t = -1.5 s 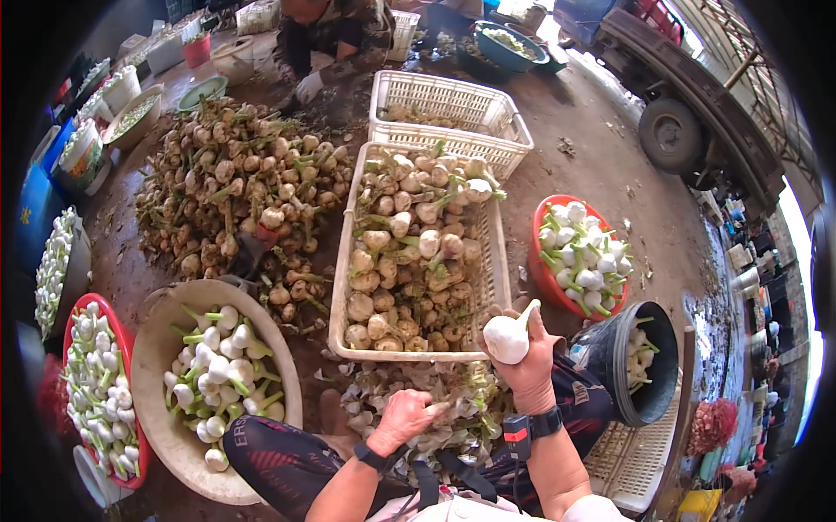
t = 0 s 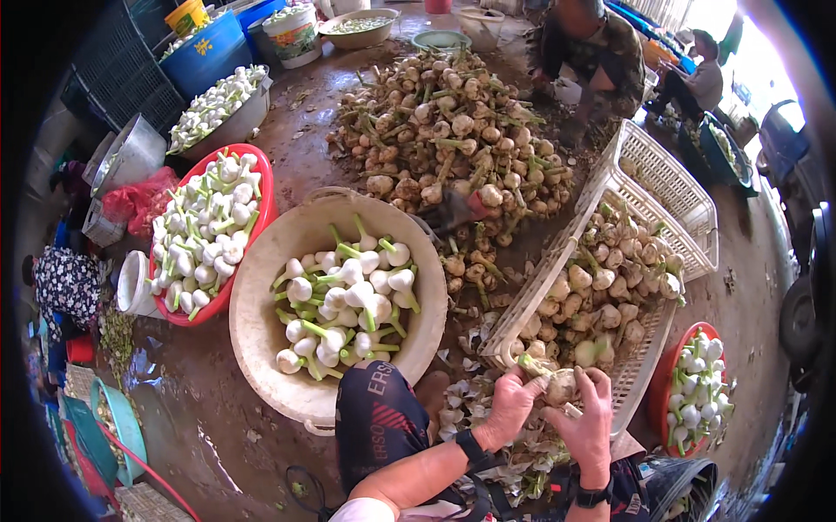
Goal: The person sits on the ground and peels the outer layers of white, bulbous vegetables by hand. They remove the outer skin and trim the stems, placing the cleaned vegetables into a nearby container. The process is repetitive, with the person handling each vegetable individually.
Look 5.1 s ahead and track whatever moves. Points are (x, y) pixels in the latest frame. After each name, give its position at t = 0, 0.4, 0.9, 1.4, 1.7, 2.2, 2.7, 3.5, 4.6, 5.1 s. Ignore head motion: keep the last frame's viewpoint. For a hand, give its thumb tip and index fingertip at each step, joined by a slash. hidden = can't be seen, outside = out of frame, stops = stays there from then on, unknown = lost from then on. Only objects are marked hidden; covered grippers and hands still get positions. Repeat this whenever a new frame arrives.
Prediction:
garlic bulb with green stem: (559, 386) (548, 408) (557, 421) (588, 438) (571, 444) (604, 434) (583, 422) (620, 413) hidden hidden
garlic bulb with green stem: hidden hidden hidden hidden hidden hidden hidden hidden (567, 386) (561, 407)
left hand: (549, 381)/(549, 365) (538, 394)/(549, 380) (542, 423)/(558, 416) (577, 436)/(578, 425) (558, 436)/(556, 434) (574, 433)/(577, 422) (570, 429)/(569, 421) (545, 440)/(537, 437) (547, 381)/(556, 376) (530, 396)/(543, 391)
right hand: (555, 408)/(581, 371) (546, 424)/(566, 397) (560, 419)/(574, 403) (605, 427)/(594, 417) (579, 435)/(578, 432) (643, 417)/(608, 410) (597, 411)/(592, 400) (649, 397)/(627, 388) (565, 394)/(589, 368) (580, 421)/(583, 399)

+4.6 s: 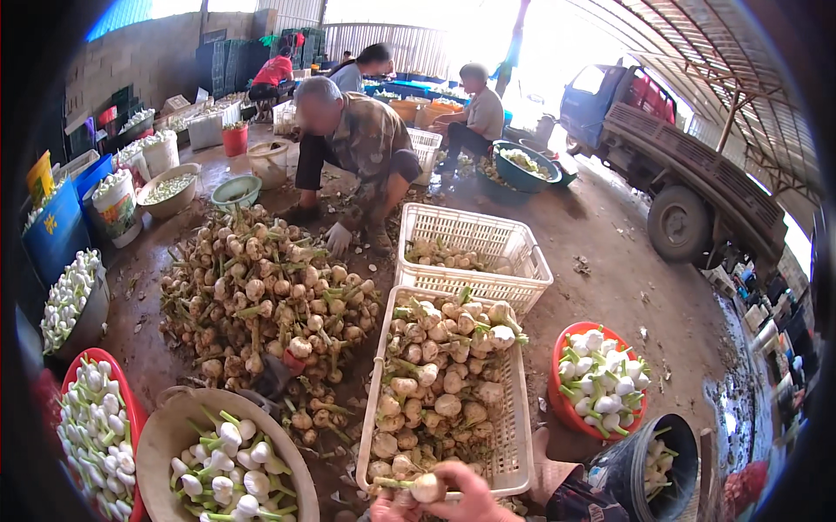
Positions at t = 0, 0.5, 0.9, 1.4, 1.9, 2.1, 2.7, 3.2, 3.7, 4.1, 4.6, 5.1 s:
garlic bulb with green stem: (426, 488) (432, 507) (451, 513) (452, 512) (453, 516) (457, 508) (420, 503) (410, 497) (404, 498) (404, 505) (322, 497) hidden
left hand: (407, 492)/(416, 483) (404, 508)/(415, 498) (410, 504)/(421, 500) (447, 516)/(458, 506) (460, 520)/(456, 498) (452, 519)/(460, 498) (408, 494)/(429, 492) (390, 487)/(414, 486) (403, 494)/(400, 485) (379, 486)/(422, 492) (286, 499)/(325, 477) (413, 498)/(422, 490)
right hand: (425, 497)/(434, 467) (445, 515)/(440, 495) outside/(443, 499) (460, 521)/(462, 493) (469, 511)/(472, 507) (480, 489)/(475, 490) (462, 521)/(455, 504) (449, 485)/(446, 474) (429, 511)/(428, 500) (463, 468)/(466, 471) (446, 485)/(445, 467) (483, 414)/(485, 393)

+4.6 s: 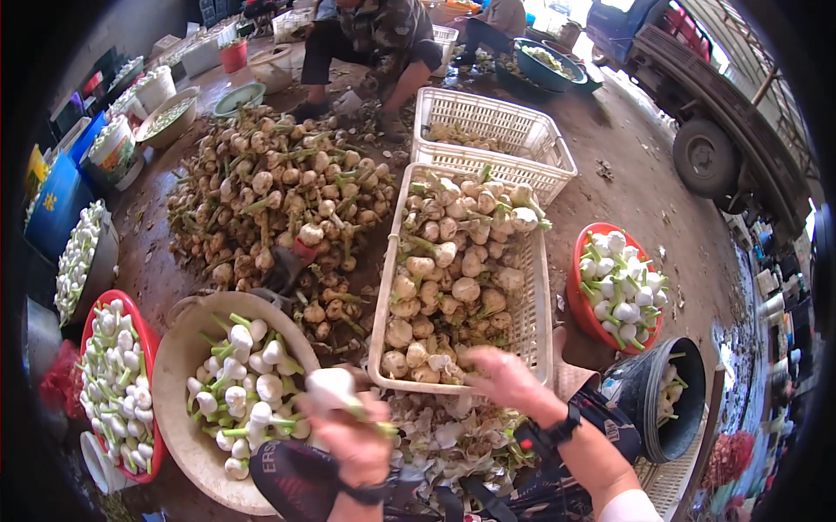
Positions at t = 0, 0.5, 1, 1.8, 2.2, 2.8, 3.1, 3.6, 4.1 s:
garlic bulb with green stem: hidden (507, 297) (456, 401) (467, 410) (462, 414) (465, 395) (460, 399) (463, 411) (426, 413)
left hand: (296, 396)/(338, 367) (432, 392)/(442, 383) (438, 402)/(441, 390) (447, 414)/(447, 396) (454, 420)/(453, 410) (474, 410)/(476, 394) (476, 416)/(471, 392) (473, 432)/(473, 413) (427, 409)/(456, 403)
right hand: (468, 378)/(467, 357) (507, 305)/(511, 281) (464, 428)/(471, 394) (496, 394)/(473, 394) (455, 418)/(463, 393) (489, 408)/(495, 386) (485, 414)/(483, 399) (489, 405)/(495, 402) (497, 423)/(501, 416)

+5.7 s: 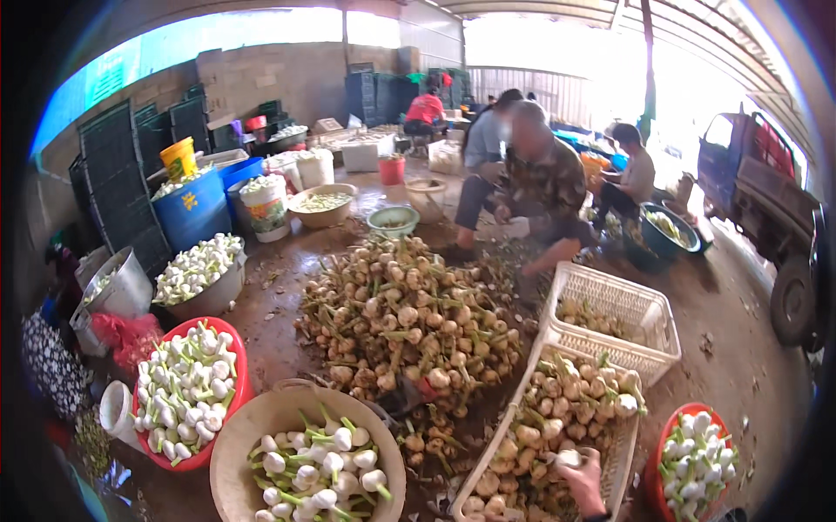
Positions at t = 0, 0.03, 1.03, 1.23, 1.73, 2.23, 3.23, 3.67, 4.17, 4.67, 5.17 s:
garlic bulb with green stem: (568, 461) (577, 460) outside outside outside outside outside outside (379, 487) hidden hidden
left hand: (477, 512)/(495, 506) (489, 520)/(503, 513) outside outside outside outside (483, 518)/(513, 514) outside (357, 496)/(412, 473) outside outside/(516, 521)
right hand: (564, 466)/(586, 447) (569, 470)/(593, 447) outside outside outside outside outside outside outside (575, 463)/(575, 467) (563, 485)/(582, 471)

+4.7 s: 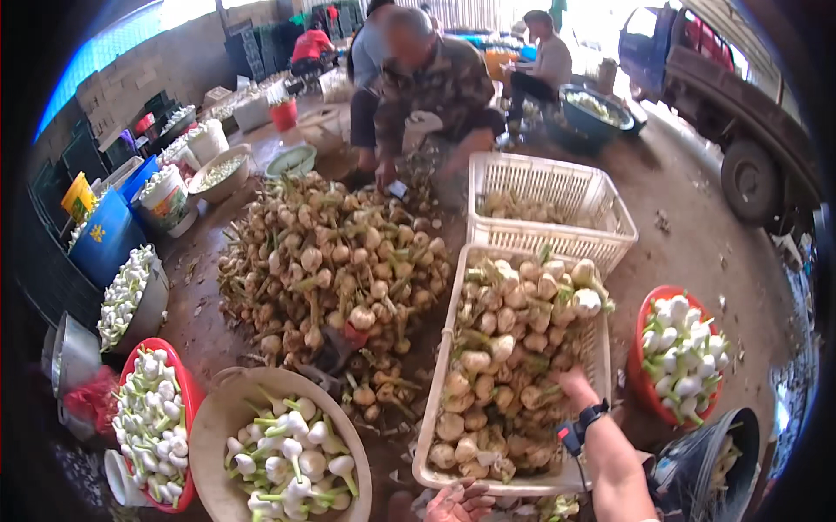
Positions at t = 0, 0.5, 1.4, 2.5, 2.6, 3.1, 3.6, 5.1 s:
garlic bulb with green stem: hidden hidden (510, 516) (517, 519) (518, 517) (523, 519) (434, 505) hidden
left hand: (453, 486)/(474, 480) (473, 483)/(490, 473) (485, 503)/(483, 486) outside/(519, 500) outside/(522, 500) outside/(521, 489) (391, 492)/(443, 482) (483, 492)/(481, 479)
right hand: (544, 376)/(547, 378) (536, 408)/(554, 386) outside/(526, 498) outside/(549, 510) outside/(549, 510) (586, 485)/(577, 482) outside (499, 514)/(494, 499)

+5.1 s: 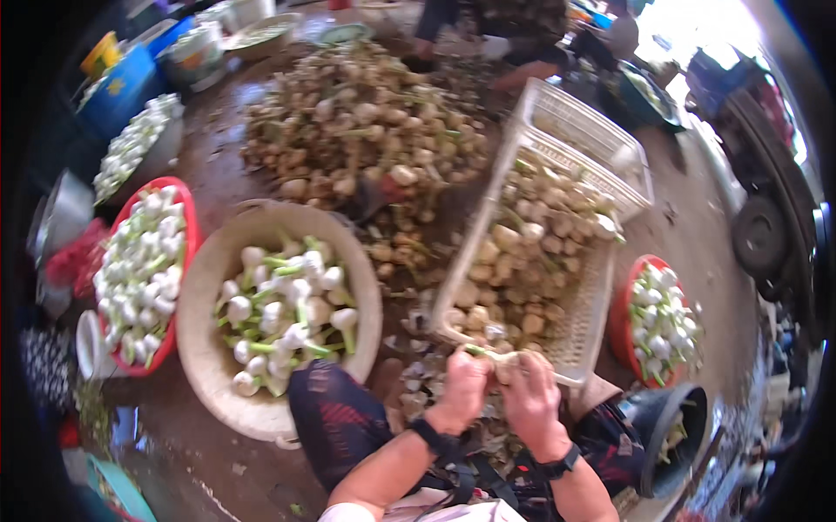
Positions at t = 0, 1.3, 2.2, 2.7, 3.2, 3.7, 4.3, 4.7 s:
garlic bulb with green stem: (509, 367) (526, 384) (521, 364) (527, 372) (525, 372) (512, 375) (505, 379) (500, 383)
left hand: (497, 359)/(498, 346) (527, 392)/(528, 371) (527, 379)/(525, 350) (531, 388)/(534, 354) (531, 381)/(535, 364) (517, 383)/(521, 362) (495, 356)/(522, 360) (516, 380)/(525, 359)
right hand: (507, 386)/(513, 364) (543, 396)/(546, 378) (534, 373)/(533, 367) (539, 376)/(532, 369) (547, 378)/(539, 372) (528, 380)/(525, 373) (539, 382)/(531, 394) (514, 394)/(516, 392)

